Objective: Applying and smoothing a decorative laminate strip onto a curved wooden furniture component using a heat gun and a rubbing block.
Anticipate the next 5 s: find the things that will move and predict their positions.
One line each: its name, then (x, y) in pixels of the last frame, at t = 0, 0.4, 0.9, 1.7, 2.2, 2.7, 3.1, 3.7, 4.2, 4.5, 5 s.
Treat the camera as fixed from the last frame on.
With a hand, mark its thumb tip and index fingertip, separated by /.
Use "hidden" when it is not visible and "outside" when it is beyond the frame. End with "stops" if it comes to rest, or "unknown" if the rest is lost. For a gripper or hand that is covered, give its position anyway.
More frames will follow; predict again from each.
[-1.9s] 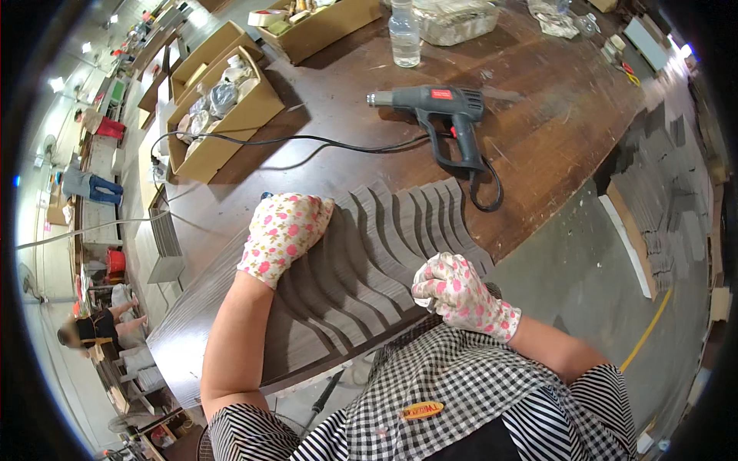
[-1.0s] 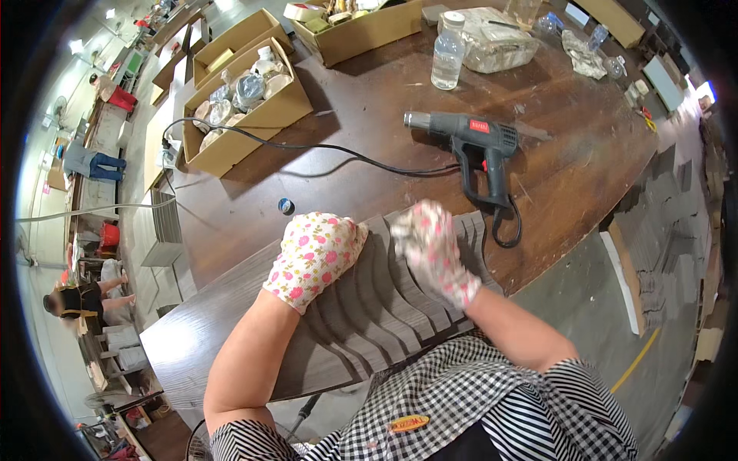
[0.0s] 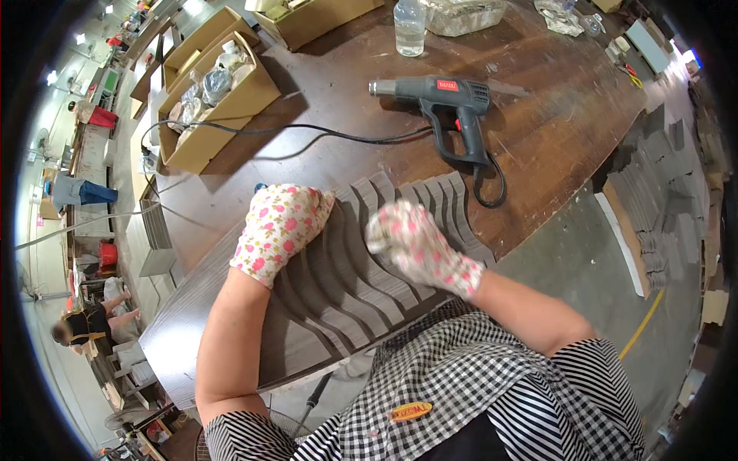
small crumpled white rag: (376, 240) (428, 296) (422, 290) (434, 289) (452, 306) (419, 253) (395, 229) (406, 215) (395, 182) (392, 182) (466, 278)
left hand: (329, 199)/(309, 216) (329, 192)/(305, 210) (326, 192)/(303, 210) (324, 192)/(301, 208) (318, 188)/(298, 202) (345, 195)/(335, 181) (353, 203)/(346, 196) (357, 208)/(349, 207) (349, 207)/(345, 202) (352, 204)/(344, 199) (343, 198)/(338, 195)
right hand: (383, 245)/(378, 240) (436, 302)/(428, 301) (428, 288)/(423, 286) (439, 297)/(432, 285) (461, 312)/(455, 315) (421, 261)/(422, 257) (392, 234)/(395, 227) (401, 222)/(405, 219) (391, 184)/(393, 184) (390, 180)/(391, 177) (465, 285)/(469, 283)

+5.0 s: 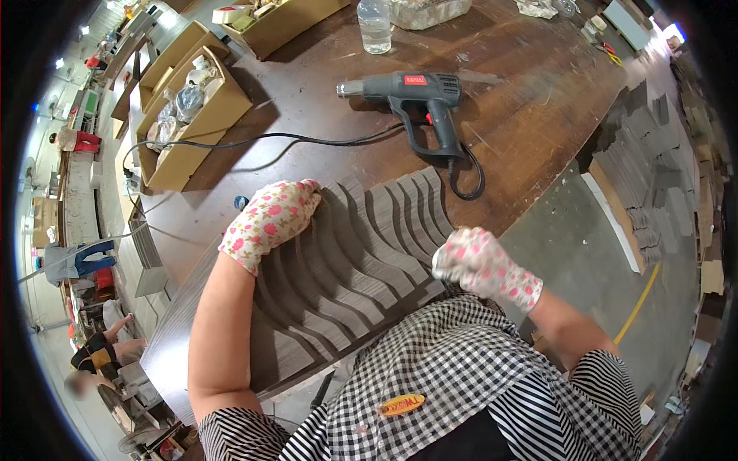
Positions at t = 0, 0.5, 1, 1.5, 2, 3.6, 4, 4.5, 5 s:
small crumpled white rag: (442, 267) (421, 278) (397, 242) (439, 287) (451, 271) (398, 221) (391, 188) (427, 276) (431, 259)
left hand: (315, 201)/(311, 198) (312, 196)/(309, 192) (313, 192)/(309, 187) (318, 201)/(316, 178) (326, 218)/(330, 187) (342, 225)/(340, 198) (341, 226)/(340, 198) (335, 223)/(336, 193) (333, 223)/(335, 194)
right hand: (441, 274)/(445, 272) (422, 280)/(420, 277) (396, 240)/(400, 236) (436, 293)/(441, 278) (441, 286)/(444, 276) (390, 220)/(395, 217) (383, 190)/(392, 192) (427, 281)/(430, 280) (423, 255)/(426, 252)

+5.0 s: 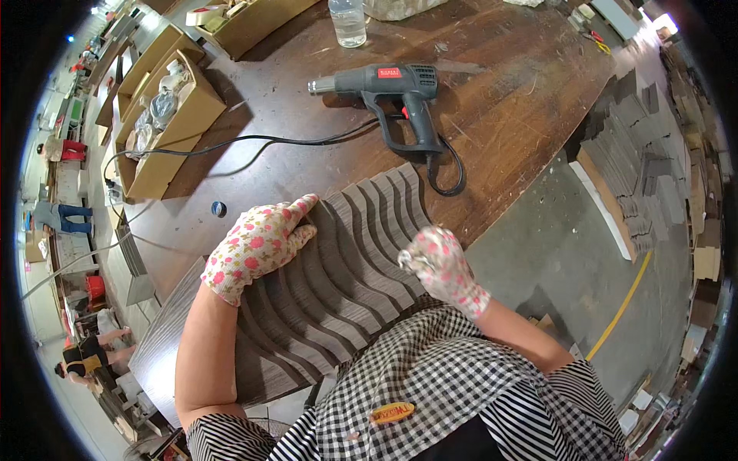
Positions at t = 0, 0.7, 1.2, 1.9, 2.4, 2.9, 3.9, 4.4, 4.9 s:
small crumpled white rag: (412, 262) (385, 215) (368, 181) (423, 277) (466, 264) (427, 267) (387, 174) (389, 221) (412, 245)
left hand: (307, 232)/(308, 201) (314, 238)/(311, 207) (311, 238)/(309, 207) (304, 230)/(303, 198) (293, 231)/(293, 200) (298, 227)/(300, 196) (311, 232)/(310, 202) (306, 231)/(306, 197) (301, 227)/(302, 196)
right hand: (404, 258)/(407, 254) (377, 214)/(378, 214) (363, 183)/(369, 185) (428, 280)/(424, 279) (460, 264)/(462, 260) (423, 267)/(429, 266) (378, 168)/(388, 173) (387, 222)/(391, 220) (408, 249)/(415, 246)

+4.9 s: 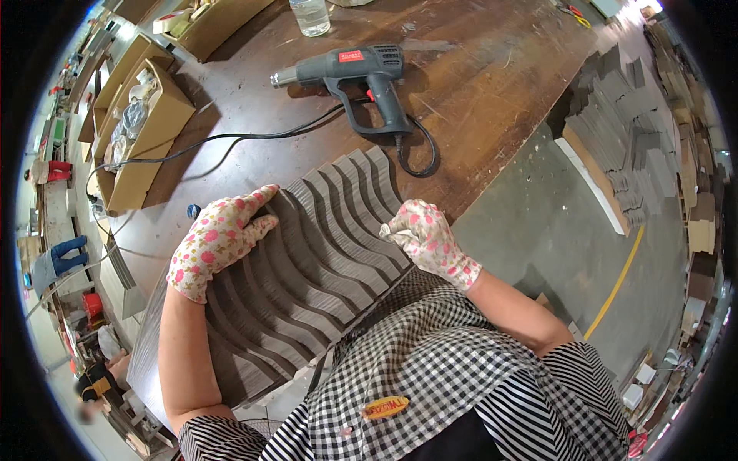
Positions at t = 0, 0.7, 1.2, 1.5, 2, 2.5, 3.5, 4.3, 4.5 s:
small crumpled white rag: (392, 233) (380, 204) (375, 165) (370, 151) (373, 192) (409, 232) (429, 241) (393, 210) (384, 153)
dark grey heat gun: (353, 70) (353, 70) (353, 70) (349, 61) (339, 52) stops
right hand: (389, 237)/(395, 234) (373, 205)/(381, 203) (370, 161)/(374, 170) (363, 146)/(370, 149) (370, 203)/(372, 201) (407, 239)/(409, 236) (426, 243)/(426, 238) (386, 206)/(391, 203) (380, 148)/(386, 154)

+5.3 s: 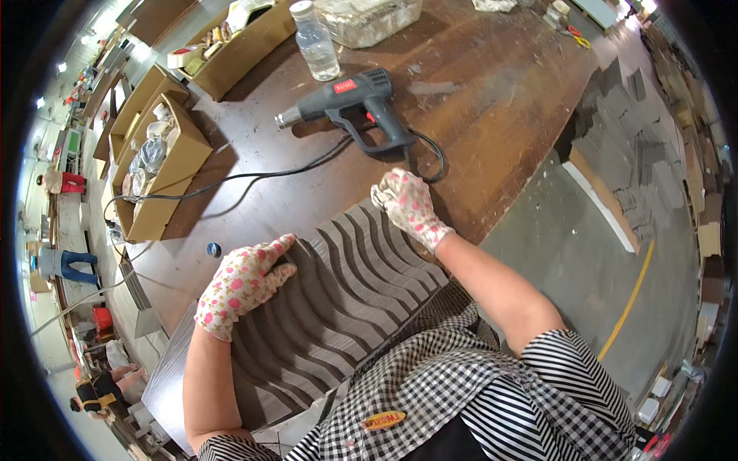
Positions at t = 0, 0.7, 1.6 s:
small crumpled white rag: (382, 196) (450, 268) (420, 252)
right hand: (378, 190)/(385, 192) (446, 269)/(448, 264) (420, 252)/(426, 251)

